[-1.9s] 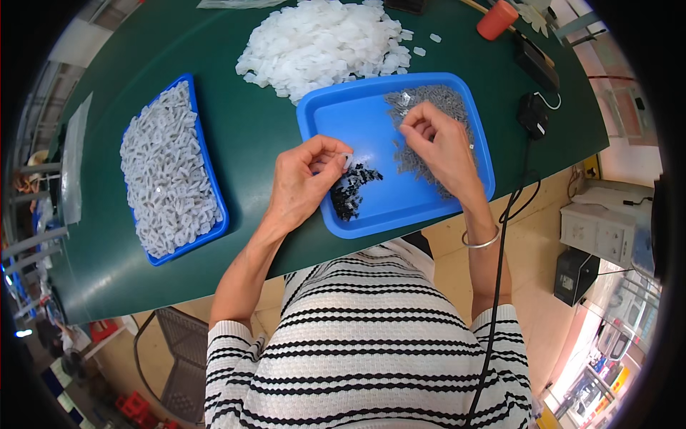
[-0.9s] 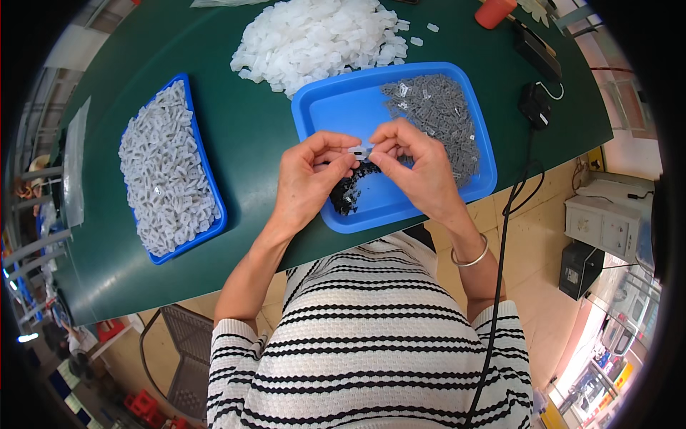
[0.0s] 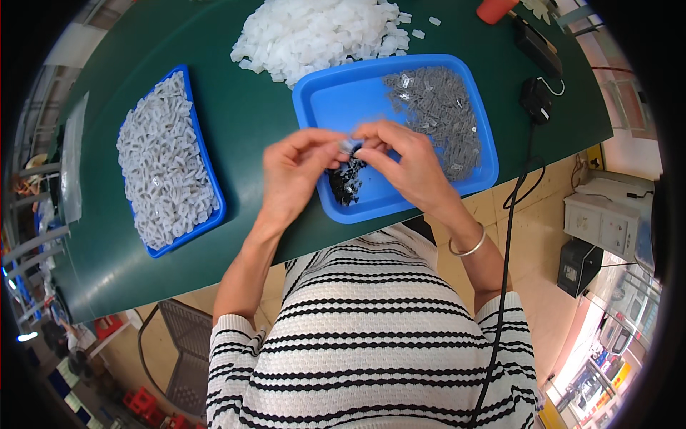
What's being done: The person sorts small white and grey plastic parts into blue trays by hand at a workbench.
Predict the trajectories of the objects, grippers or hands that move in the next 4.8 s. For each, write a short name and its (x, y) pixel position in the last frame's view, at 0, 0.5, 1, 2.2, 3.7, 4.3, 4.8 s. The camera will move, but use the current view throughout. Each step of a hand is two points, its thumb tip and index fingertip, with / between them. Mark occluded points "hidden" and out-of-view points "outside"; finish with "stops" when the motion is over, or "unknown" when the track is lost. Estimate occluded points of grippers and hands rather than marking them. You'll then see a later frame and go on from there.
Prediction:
small translucent white plastic housing: hidden hidden hidden hidden (314, 129) (326, 131) (312, 111)
left hand: (334, 146)/(343, 138) (138, 148)/(135, 142) (131, 134)/(124, 126) (243, 65)/(241, 60) (311, 131)/(313, 118) (320, 133)/(322, 122) (307, 116)/(308, 104)
right hand: (364, 154)/(362, 138) (393, 189)/(391, 187) (415, 178)/(413, 176) (381, 141)/(380, 138) (388, 127)/(386, 120) (364, 130)/(365, 128) (386, 130)/(387, 126)

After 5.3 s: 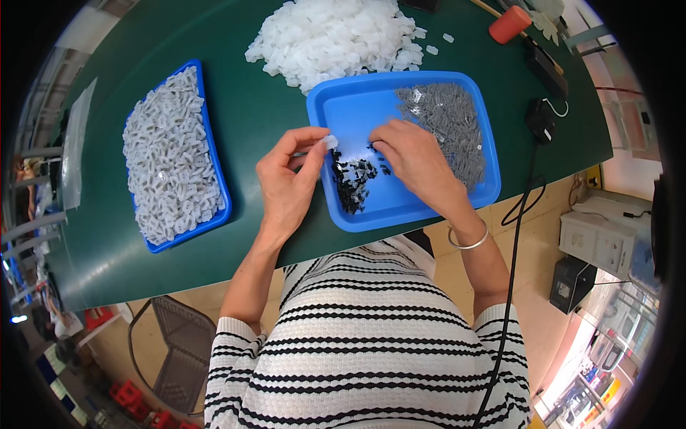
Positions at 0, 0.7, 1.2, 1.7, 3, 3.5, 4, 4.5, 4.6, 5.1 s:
small translucent white plastic housing: (330, 142) (344, 139) (367, 132) (369, 134) (372, 150) (372, 160) (361, 150) (357, 150) (358, 148) (376, 157)
tiny black plastic pin: hidden hidden (386, 136) hidden hidden hidden (360, 150) (356, 149) (358, 147) (376, 157)
left hand: (324, 148)/(325, 135) (339, 142)/(341, 129) (361, 138)/(361, 125) (367, 144)/(365, 129) (364, 156)/(365, 148) (362, 161)/(362, 155) (350, 151)/(358, 144) (353, 150)/(355, 147) (356, 148)/(357, 145) (369, 150)/(373, 146)
right hand: (382, 148)/(380, 143) (386, 148)/(386, 146) (388, 143)/(390, 137) (377, 140)/(379, 139) (375, 156)/(381, 152) (377, 161)/(383, 156) (418, 123)/(414, 118) (413, 129)/(414, 128) (404, 136)/(404, 136) (399, 146)/(394, 138)

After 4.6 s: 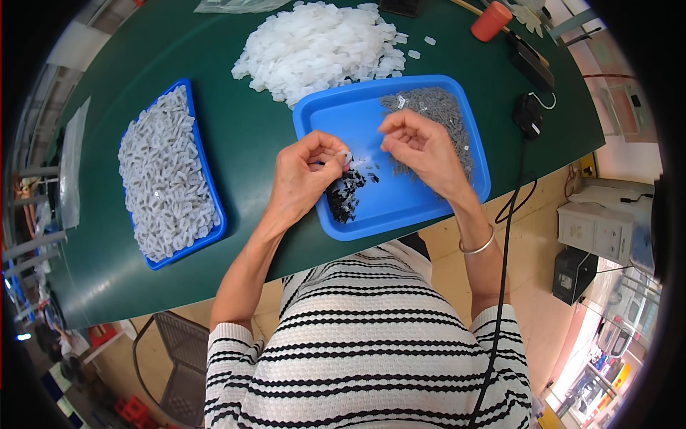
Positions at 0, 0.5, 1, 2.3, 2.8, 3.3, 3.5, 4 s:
small translucent white plastic housing: (345, 158) (363, 166) (364, 168) (334, 167) (132, 146) hidden hidden hidden
tiny black plastic pin: (345, 157) (363, 166) (364, 168) hidden hidden hidden hidden hidden
left hand: (343, 158)/(345, 155) (355, 160)/(359, 156) (360, 162)/(364, 161) (315, 158)/(320, 150) (140, 137)/(136, 133) (249, 90)/(244, 84) (251, 94)/(246, 89) (255, 102)/(248, 92)
right hand: (389, 143)/(390, 143) (384, 153)/(379, 146) (378, 168)/(377, 160) (350, 169)/(352, 153) (392, 160)/(391, 154) (388, 171)/(383, 166) (392, 178)/(387, 173) (392, 179)/(387, 174)

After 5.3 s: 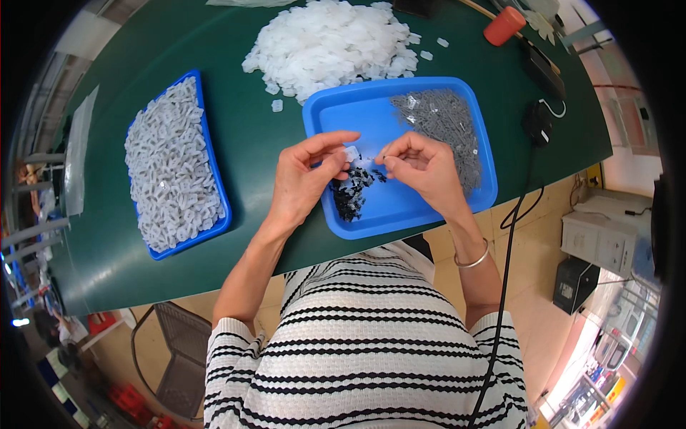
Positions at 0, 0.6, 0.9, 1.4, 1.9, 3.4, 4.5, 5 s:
small translucent white plastic housing: (350, 153) (367, 150) (378, 151) (373, 154) (372, 158) (358, 152) stops
tiny black plastic pin: (384, 157) (383, 159) (382, 157) (377, 159) (372, 161) (357, 152) stops
left hand: (343, 154)/(352, 139) (367, 153)/(363, 147) (370, 152)/(370, 148) (364, 159)/(365, 154) (367, 166)/(366, 159) (353, 154)/(356, 149) stops
right hand: (387, 162)/(389, 161) (387, 166)/(387, 157) (387, 162)/(390, 153) (381, 159)/(389, 140) (378, 169)/(383, 131) (406, 138)/(405, 134) (401, 138)/(400, 132) (398, 145)/(396, 138)

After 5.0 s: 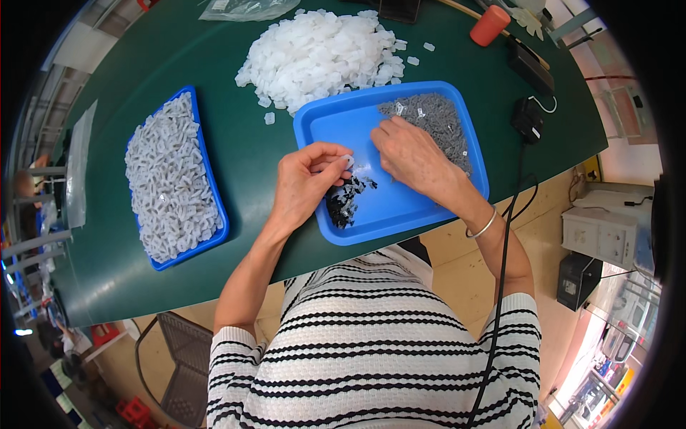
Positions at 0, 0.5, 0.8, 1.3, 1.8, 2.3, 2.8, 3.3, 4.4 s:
small translucent white plastic housing: (348, 161) (353, 161) (354, 164) (349, 164) (333, 169) (141, 150) hidden hidden hidden
small translucent white plastic housing: (269, 118) (269, 118) (269, 118) (269, 118) (269, 118) (269, 118) (268, 117) (309, 141) (359, 163)
tiny black plastic pin: hidden hidden hidden hidden hidden hidden hidden (377, 157) (361, 166)
left hand: (344, 162)/(348, 156) (346, 159)/(349, 152) (350, 163)/(351, 154) (343, 166)/(345, 155) (316, 166)/(322, 156) (145, 141)/(144, 137) (267, 122)/(258, 117) (302, 143)/(303, 133) (357, 173)/(357, 162)
right hand: (387, 151)/(385, 145) (377, 162)/(373, 157) (370, 165)/(368, 145) (356, 172)/(355, 148) (341, 178)/(342, 159) (375, 158)/(373, 153) (374, 163)/(373, 161) (383, 162)/(380, 156) (373, 166)/(377, 152)

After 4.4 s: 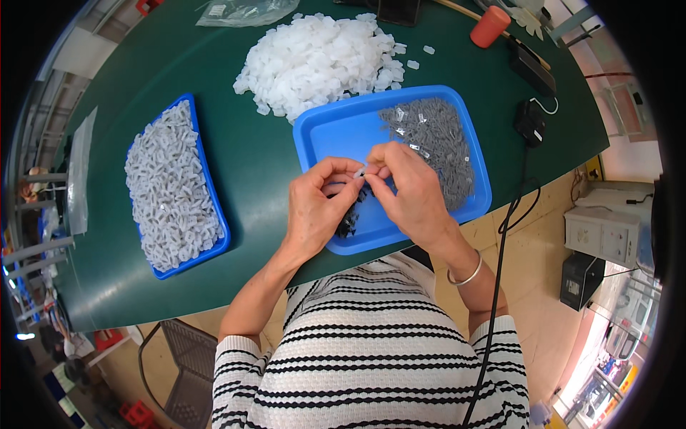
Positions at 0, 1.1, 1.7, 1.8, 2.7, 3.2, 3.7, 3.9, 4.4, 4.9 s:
small flat grey insert: hidden hidden hidden hidden hidden (390, 152) (375, 173) (370, 176) (366, 171) hidden
tiny black plastic pin: (362, 175) (360, 176) (356, 180) (357, 181) (346, 169) (348, 170) hidden hidden hidden hidden
left hand: (358, 181)/(359, 170) (353, 181)/(354, 172) (353, 181)/(350, 174) (353, 183)/(351, 175) (342, 172)/(346, 167) (344, 170)/(353, 162) (353, 173)/(356, 163) (356, 173)/(357, 164) (355, 179)/(354, 169) (349, 185)/(352, 177)
right hand: (375, 174)/(378, 160) (365, 179)/(364, 176) (363, 183)/(367, 182) (363, 184)/(365, 180) (421, 146)/(408, 135) (398, 153)/(398, 148) (382, 178)/(380, 170) (381, 182)/(379, 175) (371, 173)/(373, 175) (363, 185)/(370, 183)

